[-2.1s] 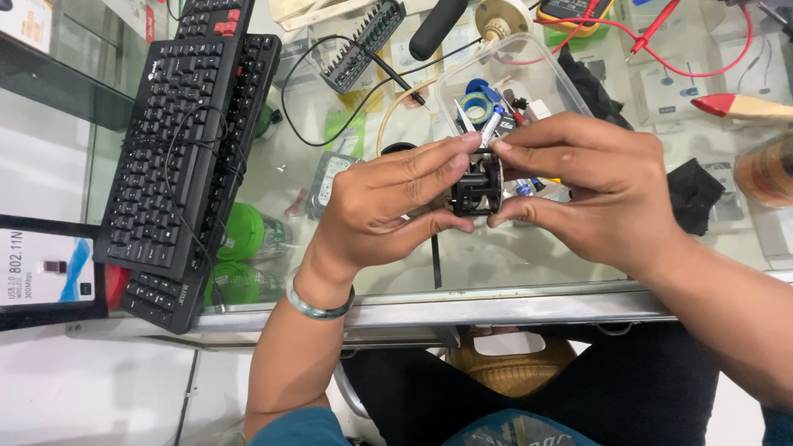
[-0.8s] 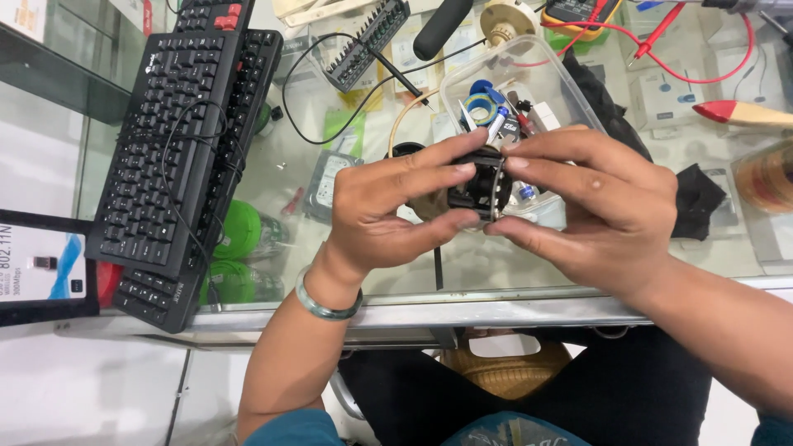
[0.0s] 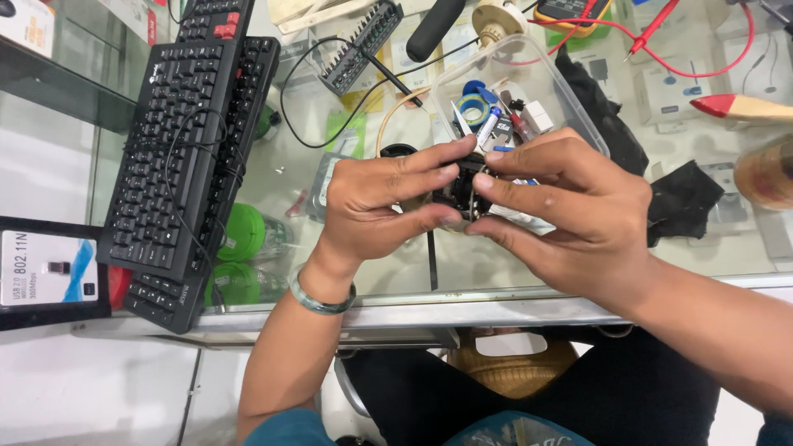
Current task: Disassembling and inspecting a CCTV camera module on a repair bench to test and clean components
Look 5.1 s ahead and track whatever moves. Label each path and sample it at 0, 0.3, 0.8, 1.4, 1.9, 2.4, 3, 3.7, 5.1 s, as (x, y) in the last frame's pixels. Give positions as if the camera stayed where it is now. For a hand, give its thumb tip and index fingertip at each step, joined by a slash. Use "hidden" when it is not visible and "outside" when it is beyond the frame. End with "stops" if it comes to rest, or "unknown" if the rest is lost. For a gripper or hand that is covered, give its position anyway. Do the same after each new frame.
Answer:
black camera module with LED ring: (466, 188) (473, 181) (453, 193) (447, 197) (437, 194) (422, 195) (405, 198) (423, 181) (444, 186)
beige cylindrical camera housing: (421, 202) (419, 194) (402, 196) (407, 191) (447, 213) (456, 211) (448, 210) (435, 215) (457, 173)
left hand: (461, 218)/(453, 169) (455, 202)/(464, 130) (438, 203)/(449, 158) (422, 192)/(436, 160) (407, 189)/(422, 149) (392, 186)/(413, 147) (374, 193)/(384, 156) (391, 179)/(400, 136) (404, 195)/(413, 175)
right hand: (466, 228)/(483, 184) (463, 222)/(503, 163) (481, 195)/(486, 168) (486, 207)/(471, 166) (496, 186)/(475, 158) (485, 173)/(473, 155) (487, 169)/(450, 133) (484, 163)/(472, 154) (481, 195)/(475, 171)

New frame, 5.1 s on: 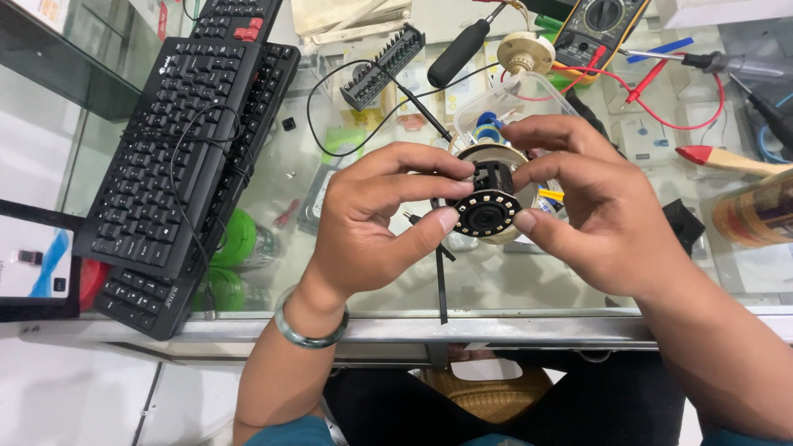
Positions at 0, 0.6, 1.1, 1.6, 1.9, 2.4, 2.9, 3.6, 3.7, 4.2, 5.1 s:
black camera module with LED ring: (486, 203) (482, 210) (495, 197) (488, 201) (487, 203) (495, 193) (499, 188) (503, 186) (506, 181) (503, 174) (514, 190)
beige cylindrical camera housing: (501, 192) (501, 195) (501, 205) (497, 206) (500, 211) (503, 213) (504, 217) (504, 220) (506, 219) (498, 214) (505, 221)
left hand: (452, 208)/(464, 190) (462, 202)/(467, 184) (463, 207)/(464, 175) (457, 197)/(459, 186) (453, 193)/(458, 187) (458, 194)/(468, 182) (469, 199)/(468, 184) (469, 202)/(482, 181) (475, 223)/(481, 163) outside/(708, 327) (535, 259)/(566, 208)
right hand: (517, 215)/(510, 192) (511, 220)/(511, 203) (527, 201)/(514, 184) (517, 210)/(507, 191) (513, 214)/(500, 189) (523, 198)/(512, 180) (526, 193)/(517, 180) (531, 191)/(524, 187) (535, 187)/(529, 182) (530, 182)/(526, 178) (542, 174)/(531, 176)

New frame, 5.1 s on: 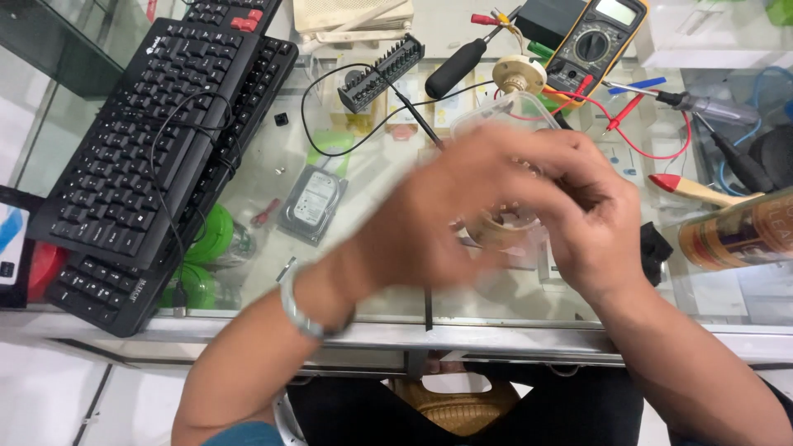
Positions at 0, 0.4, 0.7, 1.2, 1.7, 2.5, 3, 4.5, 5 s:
black camera module with LED ring: (511, 201) (508, 182) (511, 179) (511, 178) (499, 182) (509, 185) (514, 192) (519, 232) (515, 235)
beige cylindrical camera housing: (499, 230) (497, 222) (499, 221) (498, 221) (491, 223) (503, 225) (511, 224) (526, 242) (521, 249)
left hand: (542, 264)/(576, 217) (459, 164)/(467, 124) (463, 168)/(479, 141) (478, 184)/(479, 139) (468, 179)/(475, 143) (486, 207)/(490, 134) (490, 221)/(509, 157) (489, 256)/(494, 220) (485, 265)/(489, 228)
right hand: (539, 187)/(527, 189) (536, 189)/(527, 186) (540, 186)/(529, 183) (538, 186)/(528, 176) (528, 193)/(517, 173) (542, 192)/(530, 180) (551, 192)/(533, 188) (553, 205)/(522, 232) (546, 205)/(507, 223)

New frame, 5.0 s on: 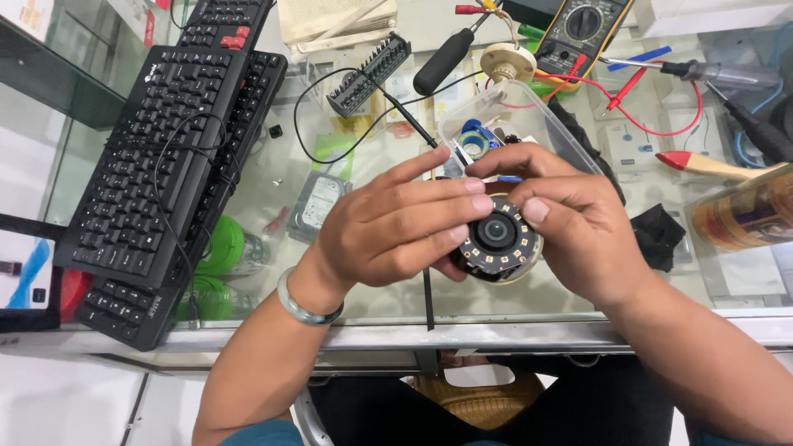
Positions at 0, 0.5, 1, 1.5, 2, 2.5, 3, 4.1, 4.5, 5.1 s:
black camera module with LED ring: (496, 235) (487, 229) (475, 215) (470, 215) (474, 222) (483, 187) (479, 172) (474, 214) (462, 181) (483, 186)
beige cylindrical camera housing: (503, 249) (492, 257) (484, 253) (470, 258) (468, 268) (472, 259) (468, 251) (459, 264) (443, 234) (465, 224)
left hand: (467, 268)/(463, 232) (467, 252)/(451, 222) (452, 248)/(439, 198) (447, 252)/(439, 187) (450, 273)/(443, 195) (457, 221)/(446, 160) (449, 197)/(447, 148) (430, 241)/(449, 197) (419, 213)/(416, 179) (458, 236)/(458, 124)
right hand: (524, 203)/(493, 222) (538, 211)/(494, 207) (537, 217)/(522, 194) (496, 245)/(517, 195) (506, 251)/(521, 206) (506, 229)/(523, 162) (513, 204)/(521, 156) (504, 239)/(523, 198) (509, 202)/(523, 168) (513, 215)/(537, 189)

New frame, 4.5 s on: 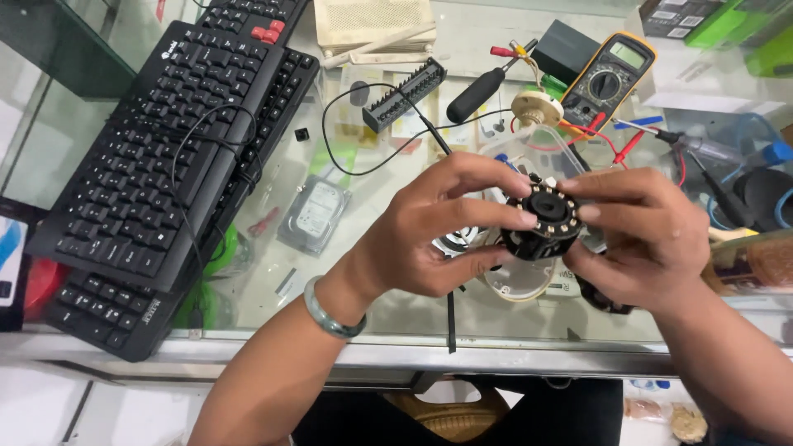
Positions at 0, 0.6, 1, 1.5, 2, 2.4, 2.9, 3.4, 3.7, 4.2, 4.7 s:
black camera module with LED ring: (541, 222) (554, 227) (555, 241) (548, 252) (554, 253) (560, 253) (564, 243) (562, 241) (573, 236) (583, 213) (573, 224)
beige cylindrical camera housing: (517, 268) (534, 260) (540, 262) (531, 266) (525, 263) (522, 254) (531, 259) (513, 256) (517, 260) (524, 250) (523, 237)
left hand: (511, 249)/(525, 220) (547, 275)/(548, 170) (539, 287)/(548, 185) (538, 292)/(556, 184) (535, 295)/(539, 171) (536, 295)/(520, 158) (528, 332)/(547, 173) (523, 306)/(541, 206) (517, 306)/(543, 208) (524, 303)/(542, 203) (535, 290)/(543, 188)
right hand: (566, 242)/(589, 215) (563, 253)/(597, 235) (568, 259)/(593, 246) (568, 265)/(583, 259) (595, 278)/(613, 228) (556, 295)/(607, 216) (553, 285)/(599, 221) (562, 276)/(584, 231) (585, 277)/(615, 198) (614, 240)/(608, 168) (592, 261)/(611, 185)

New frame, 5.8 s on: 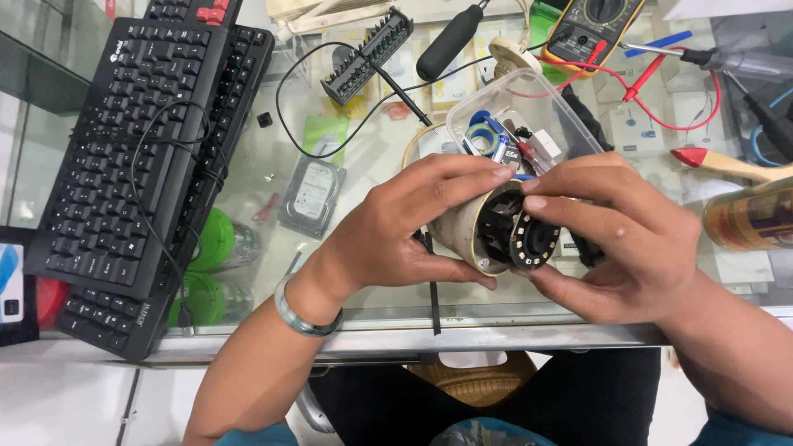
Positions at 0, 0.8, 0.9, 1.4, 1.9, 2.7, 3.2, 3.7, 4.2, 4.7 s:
black camera module with LED ring: (520, 229) (513, 242) (513, 243) (514, 246) (508, 247) (496, 241) (499, 244) (496, 247) (481, 243) (454, 226)
beige cylindrical camera housing: (471, 227) (475, 235) (475, 236) (472, 239) (476, 242) (470, 235) (467, 238) (465, 241) (453, 236) (433, 220)
left hand: (492, 287)/(504, 178) (491, 280)/(508, 191) (492, 280)/(508, 191) (491, 287)/(512, 196) (496, 289)/(514, 200) (486, 288)/(503, 193) (487, 290)/(509, 197) (485, 286)/(508, 201) (465, 282)/(490, 182) (433, 262)/(465, 163)
right hand: (524, 260)/(535, 202) (517, 268)/(510, 220) (518, 266)/(511, 222) (526, 277)/(513, 225) (522, 270)/(508, 224) (528, 263)/(523, 226) (512, 272)/(507, 224) (497, 274)/(508, 219) (477, 265)/(492, 206) (444, 257)/(452, 208)

